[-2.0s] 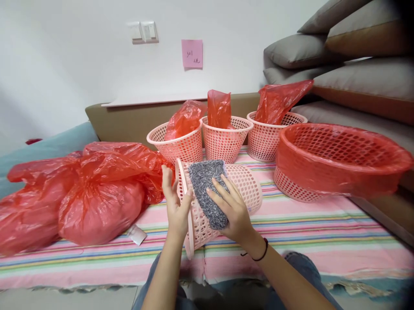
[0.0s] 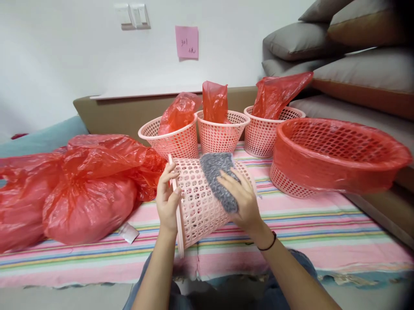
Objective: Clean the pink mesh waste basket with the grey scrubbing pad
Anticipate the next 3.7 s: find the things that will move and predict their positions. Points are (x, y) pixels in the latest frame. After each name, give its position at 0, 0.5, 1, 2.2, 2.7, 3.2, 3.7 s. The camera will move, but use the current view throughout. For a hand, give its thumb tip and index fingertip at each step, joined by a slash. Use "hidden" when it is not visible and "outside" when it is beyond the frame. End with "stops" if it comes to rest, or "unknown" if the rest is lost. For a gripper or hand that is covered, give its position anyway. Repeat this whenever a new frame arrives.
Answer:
grey scrubbing pad: (220, 180) (226, 173) (198, 193) (235, 172) (205, 188) (219, 182) (231, 172)
right hand: (221, 202)/(217, 180) (223, 194)/(222, 173) (202, 220)/(195, 194) (227, 189)/(230, 169) (206, 215)/(202, 188) (213, 206)/(214, 181) (223, 190)/(226, 170)

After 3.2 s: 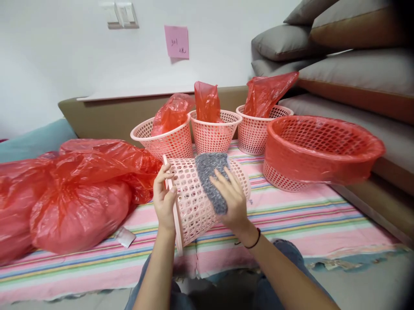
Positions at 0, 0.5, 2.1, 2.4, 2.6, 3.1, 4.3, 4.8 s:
grey scrubbing pad: (214, 180) (225, 170) (229, 170) (196, 193) (216, 176) (201, 189) (212, 181) (197, 191)
left hand: (177, 186)/(173, 178) (175, 182)/(173, 174) (180, 178)/(168, 163) (181, 179)/(166, 162) (171, 176)/(168, 162) (164, 179)/(167, 163) (164, 179)/(167, 162) (166, 175)/(164, 161)
right hand: (209, 204)/(210, 179) (218, 188)/(221, 168) (222, 186)/(224, 167) (198, 229)/(189, 198) (213, 197)/(213, 174) (201, 220)/(197, 190) (209, 203)/(208, 181) (202, 220)/(193, 196)

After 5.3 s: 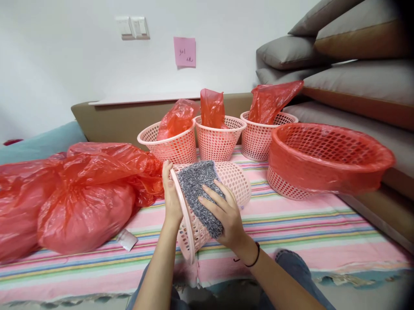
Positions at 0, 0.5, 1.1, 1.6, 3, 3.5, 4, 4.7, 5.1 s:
grey scrubbing pad: (201, 195) (203, 196) (209, 190) (237, 172) (232, 177) (202, 201) (235, 178) (230, 181) (222, 185)
left hand: (171, 179)/(170, 164) (170, 181)/(171, 165) (188, 199)/(172, 171) (192, 194)/(196, 192) (175, 191)/(184, 179) (179, 188)/(180, 176) (179, 186)/(179, 176) (179, 183)/(179, 171) (179, 184)/(178, 170)
right hand: (205, 224)/(198, 200) (208, 223)/(200, 201) (211, 215)/(204, 193) (233, 184)/(234, 170) (230, 193)/(228, 176) (209, 238)/(197, 209) (229, 195)/(230, 177) (225, 198)/(225, 180) (221, 205)/(219, 184)

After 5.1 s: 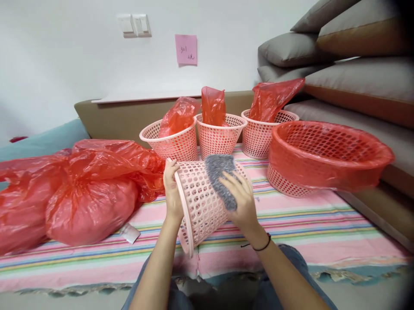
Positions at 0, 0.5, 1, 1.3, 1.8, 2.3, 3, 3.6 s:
grey scrubbing pad: (222, 180) (201, 198) (238, 175) (203, 197) (220, 186) (244, 171) (223, 181) (201, 204)
right hand: (220, 200)/(219, 180) (204, 228)/(196, 203) (231, 190)/(233, 173) (205, 231)/(197, 204) (217, 206)/(215, 186) (240, 183)/(240, 170) (221, 202)/(219, 182) (205, 235)/(194, 212)

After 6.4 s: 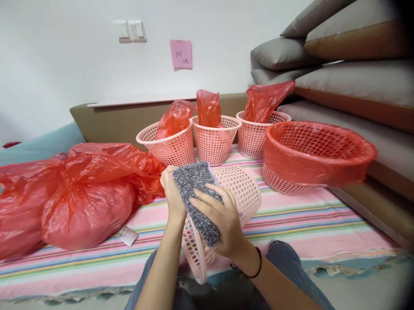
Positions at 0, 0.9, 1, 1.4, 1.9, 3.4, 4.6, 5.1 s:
grey scrubbing pad: (199, 200) (212, 186) (229, 175) (210, 194) (245, 172) (249, 172) (214, 195) (219, 192)
right hand: (201, 228)/(190, 201) (214, 207)/(209, 185) (230, 190)/(227, 174) (214, 217)/(207, 195) (242, 184)/(241, 171) (243, 183)/(244, 170) (219, 219)/(213, 196) (222, 216)/(217, 194)

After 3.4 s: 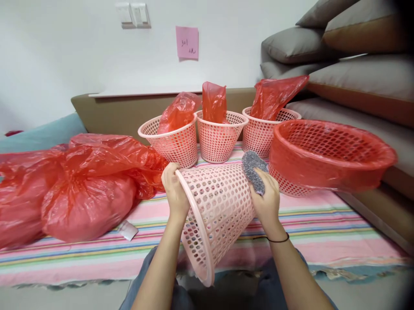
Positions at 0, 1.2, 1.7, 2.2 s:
grey scrubbing pad: (255, 171) (218, 195) (224, 192) (253, 172)
right hand: (248, 183)/(249, 169) (223, 221)/(217, 197) (226, 217)/(222, 194) (246, 185)/(248, 171)

